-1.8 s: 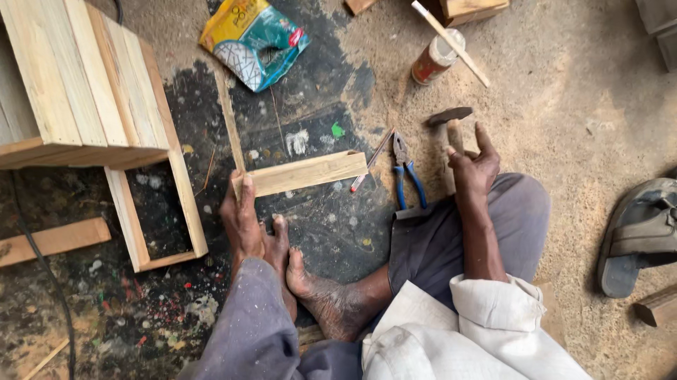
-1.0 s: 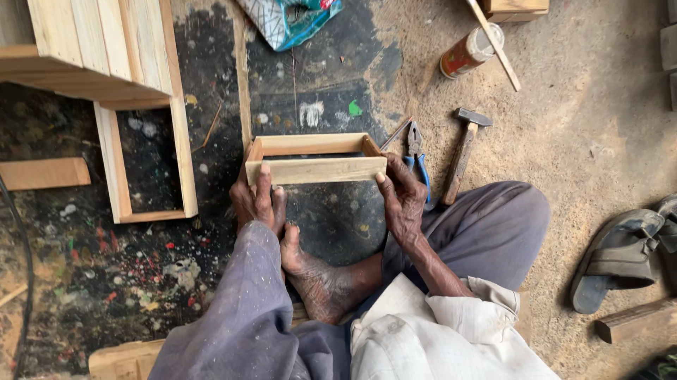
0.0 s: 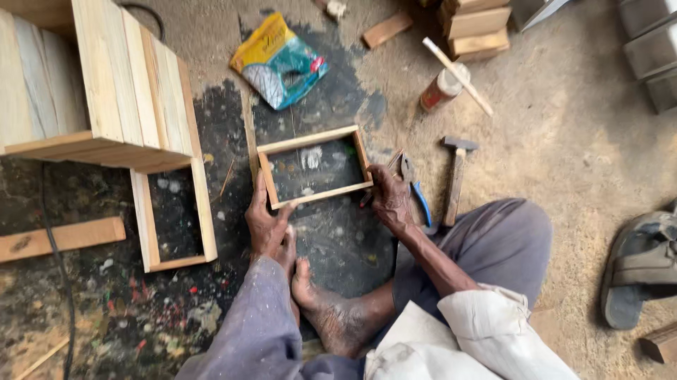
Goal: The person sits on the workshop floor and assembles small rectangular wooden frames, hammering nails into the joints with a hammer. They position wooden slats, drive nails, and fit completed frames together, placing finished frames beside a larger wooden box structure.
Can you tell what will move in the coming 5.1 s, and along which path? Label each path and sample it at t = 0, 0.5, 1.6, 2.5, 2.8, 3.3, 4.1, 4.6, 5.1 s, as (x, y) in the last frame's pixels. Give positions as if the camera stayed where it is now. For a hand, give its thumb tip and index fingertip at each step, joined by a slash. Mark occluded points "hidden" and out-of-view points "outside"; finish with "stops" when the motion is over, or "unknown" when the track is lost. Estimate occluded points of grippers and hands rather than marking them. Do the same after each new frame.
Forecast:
small rectangular wooden frame: (314, 167) (314, 169) (309, 172) (308, 171) (307, 172) (299, 179) (294, 181) stops
hammer with wooden handle: (456, 173) (459, 171) (387, 172) (387, 171) (419, 168) (416, 172) stops
left hand: (297, 197)/(262, 167) (334, 177)/(302, 138) (323, 178)/(301, 138) (321, 176)/(301, 137) (322, 172)/(301, 138) (339, 156)/(336, 154) (326, 159)/(326, 159) (327, 162)/(329, 165) (331, 160)/(331, 162)
right hand: (374, 176)/(364, 156) (417, 188)/(448, 150) (383, 190)/(398, 164) (386, 192)/(396, 163) (421, 191)/(431, 164) (407, 191)/(419, 170) (396, 194)/(408, 172) stops

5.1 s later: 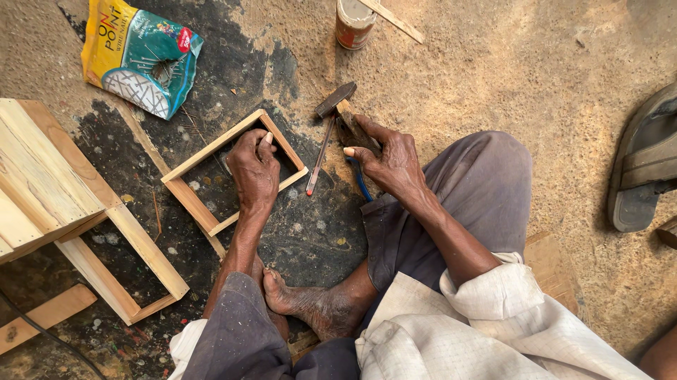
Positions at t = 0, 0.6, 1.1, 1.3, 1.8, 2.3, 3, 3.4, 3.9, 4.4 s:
small rectangular wooden frame: (235, 173) (235, 173) (240, 167) (244, 165) (247, 161) (248, 158) (232, 140) (245, 159) stops
hammer with wooden handle: (354, 125) (355, 124) (321, 121) (313, 126) (291, 117) (293, 111) (373, 121) (350, 142) (329, 147) (348, 134)
left hand: (268, 132)/(269, 133) (259, 135)/(261, 132) (277, 143)/(248, 114) (277, 141)/(252, 112) (276, 136)/(253, 105) (275, 134)/(255, 101) (230, 118)/(224, 112) (253, 141)/(244, 129) (252, 145)/(247, 136) (256, 141)/(248, 130)
right hand: (348, 153)/(358, 117) (350, 153)/(360, 118) (331, 149)/(336, 107) (318, 147)/(320, 110) (316, 134)/(301, 114) (327, 131)/(303, 112) (377, 145)/(386, 108) (370, 162)/(368, 141) (362, 163)/(345, 150) (376, 153)/(363, 140)

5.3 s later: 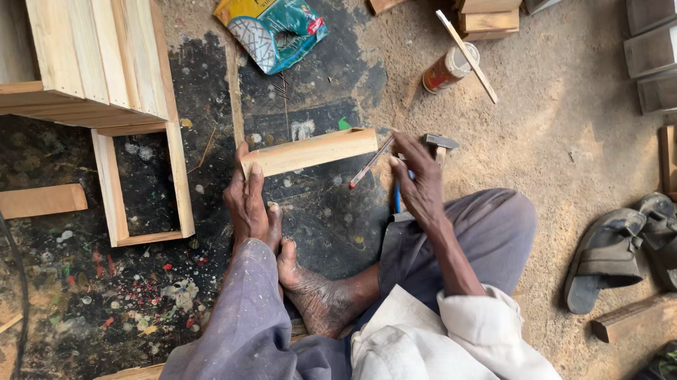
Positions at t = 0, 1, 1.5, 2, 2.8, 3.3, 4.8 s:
small rectangular wooden frame: (309, 152) (314, 161) (308, 152) (302, 145) (292, 140) (290, 139) (135, 174)
left hand: (256, 165)/(245, 144) (263, 185)/(247, 159) (264, 186)/(249, 153) (284, 169)/(253, 135) (301, 177)/(292, 139) (268, 170)/(278, 155) (108, 182)/(104, 179)
right hand: (395, 162)/(397, 137) (375, 157)/(377, 139) (360, 162)/(365, 137) (369, 179)/(355, 147) (389, 167)/(395, 145) (375, 160)/(382, 135) (369, 173)/(370, 151)

